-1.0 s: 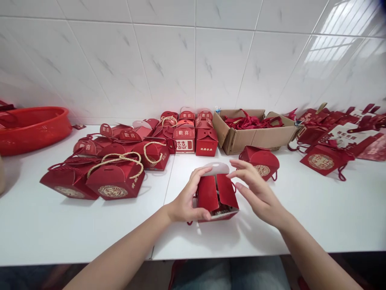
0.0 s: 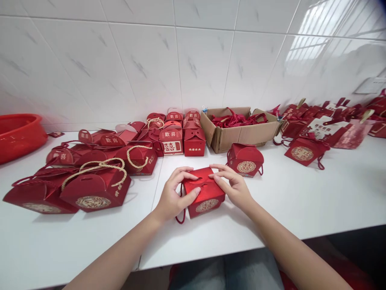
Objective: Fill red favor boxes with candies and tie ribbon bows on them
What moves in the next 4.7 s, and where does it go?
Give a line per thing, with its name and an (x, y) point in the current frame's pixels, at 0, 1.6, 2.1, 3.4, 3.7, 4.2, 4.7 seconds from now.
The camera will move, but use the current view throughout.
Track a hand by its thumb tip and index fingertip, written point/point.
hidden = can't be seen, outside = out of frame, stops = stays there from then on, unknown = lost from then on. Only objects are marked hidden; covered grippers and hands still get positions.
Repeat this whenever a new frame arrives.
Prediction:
red favor box with cord handles: (203, 193) (203, 188) (209, 179) (209, 176) (210, 176) (213, 176) (214, 177)
red satin ribbon: hidden hidden (242, 120) (240, 159) (238, 153) (237, 145) (234, 151)
left hand: (197, 187)/(196, 180) (194, 182)/(195, 178) (200, 174)/(202, 171) (201, 176)/(205, 168) (201, 177)/(204, 168) (203, 180)/(199, 163) (209, 186)/(200, 159)
right hand: (215, 178)/(209, 179) (232, 119)/(233, 117) (243, 122)/(238, 117) (232, 164)/(222, 161) (233, 185)/(231, 181) (233, 160)/(233, 159) (234, 171)/(239, 167)

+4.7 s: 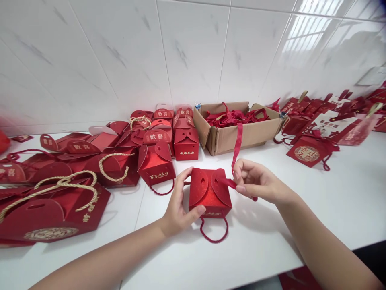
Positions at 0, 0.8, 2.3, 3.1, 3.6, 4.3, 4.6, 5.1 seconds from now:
red favor box with cord handles: (210, 193) (212, 199) (213, 207) (209, 202) (210, 202) (209, 206) stops
red satin ribbon: (235, 161) (237, 158) (235, 164) (233, 184) (229, 189) (225, 193) (220, 194) (220, 196)
left hand: (203, 207)/(192, 170) (205, 217)/(197, 175) (203, 220)/(201, 182) (200, 213)/(197, 180) (209, 205)/(191, 191) (192, 196)/(190, 184) (191, 191)/(185, 189) (190, 193)/(183, 192)
right hand: (236, 189)/(241, 182) (227, 190)/(227, 186) (232, 193)/(226, 188) (299, 114)/(302, 92) unknown

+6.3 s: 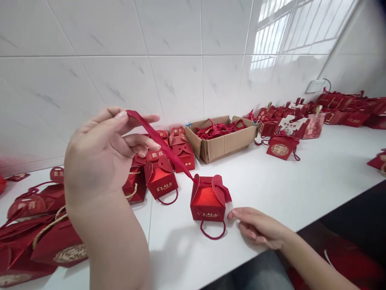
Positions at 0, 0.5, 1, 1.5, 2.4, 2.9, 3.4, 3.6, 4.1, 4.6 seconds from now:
red favor box with cord handles: (208, 199) (208, 199) (208, 199) (204, 203) (202, 212) (201, 212) (202, 213) (203, 213) (212, 210) (210, 203)
red satin ribbon: (172, 156) (181, 172) (202, 184) (195, 183) (192, 188) (190, 191) (191, 190) (192, 188) (204, 183) (204, 179)
left hand: (129, 118)/(134, 122) (140, 140)/(136, 130) (171, 140)/(171, 137) (179, 127)/(178, 121) (177, 127)/(167, 127) (175, 124)/(163, 121) (181, 124)/(158, 108) (174, 120)/(152, 108) (167, 116)/(144, 108) (173, 119)/(150, 109)
right hand: (234, 209)/(232, 219) (240, 178)/(243, 181) (247, 134)/(243, 142) (219, 119)/(213, 116) (218, 125)/(218, 121) (209, 127)/(206, 125) (208, 130)/(205, 126) (217, 124)/(216, 121) (242, 109)/(241, 106) (236, 109)/(235, 107)

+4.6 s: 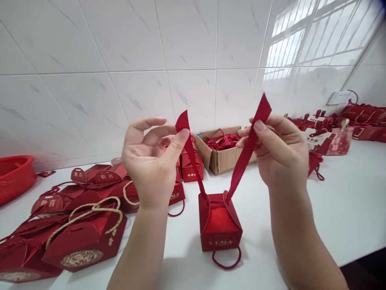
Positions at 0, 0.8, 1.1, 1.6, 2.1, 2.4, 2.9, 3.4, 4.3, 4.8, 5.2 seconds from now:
red favor box with cord handles: (220, 223) (220, 223) (220, 223) (220, 223) (220, 223) (220, 223) (220, 223) (220, 223) (217, 235) (232, 265) (232, 265)
red satin ribbon: (217, 201) (213, 151) (212, 150) (223, 154) (217, 160) (216, 161) (215, 149) (220, 175) (212, 214) (220, 217) (224, 224)
left hand: (188, 134)/(167, 125) (219, 151)/(197, 131) (216, 149)/(205, 139) (219, 155)/(219, 166) (210, 159)/(221, 161) (210, 166)/(218, 166) (202, 159)/(210, 159) (176, 177)/(175, 173) (131, 229)/(132, 225) (192, 219)/(188, 218) (204, 221)/(195, 214)
right hand: (255, 126)/(254, 125) (219, 145)/(217, 162) (215, 142)/(218, 157) (229, 145)/(231, 157) (226, 164)/(239, 173) (223, 165)/(237, 174) (220, 153)/(235, 167) (254, 169)/(248, 172) (292, 210)/(285, 215) (244, 212)/(243, 215) (254, 237)/(250, 234)

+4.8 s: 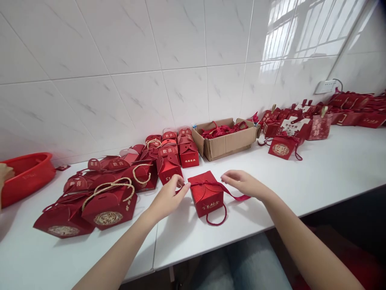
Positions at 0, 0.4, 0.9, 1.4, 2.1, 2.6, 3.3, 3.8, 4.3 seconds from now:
red favor box with cord handles: (206, 194) (206, 194) (206, 194) (206, 194) (206, 209) (204, 203) stops
left hand: (186, 186)/(184, 187) (196, 187)/(189, 185) (209, 173)/(206, 176) (192, 179)/(188, 182) (207, 171)/(210, 169) (202, 177)/(199, 182) (200, 184)/(199, 182) (198, 181)/(199, 179) (202, 186)/(205, 186)
right hand: (223, 178)/(225, 182) (227, 190)/(227, 191) (212, 180)/(210, 177) (205, 181)/(204, 185) (203, 190)/(207, 198) (205, 182)/(211, 176) (209, 186)/(205, 186) (203, 184)/(205, 192) (208, 182)/(204, 186)

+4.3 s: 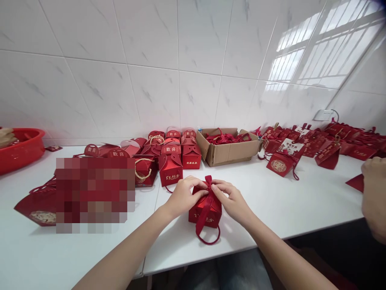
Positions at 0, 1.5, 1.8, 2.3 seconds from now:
red satin ribbon: (209, 189) (206, 192) (205, 190) (209, 197)
left hand: (206, 190)/(208, 190) (196, 187)/(202, 183) (198, 187)/(203, 184) (204, 197)/(205, 199)
right hand: (213, 187)/(207, 190) (219, 190)/(208, 193) (216, 191)/(208, 191) (220, 198)/(224, 203)

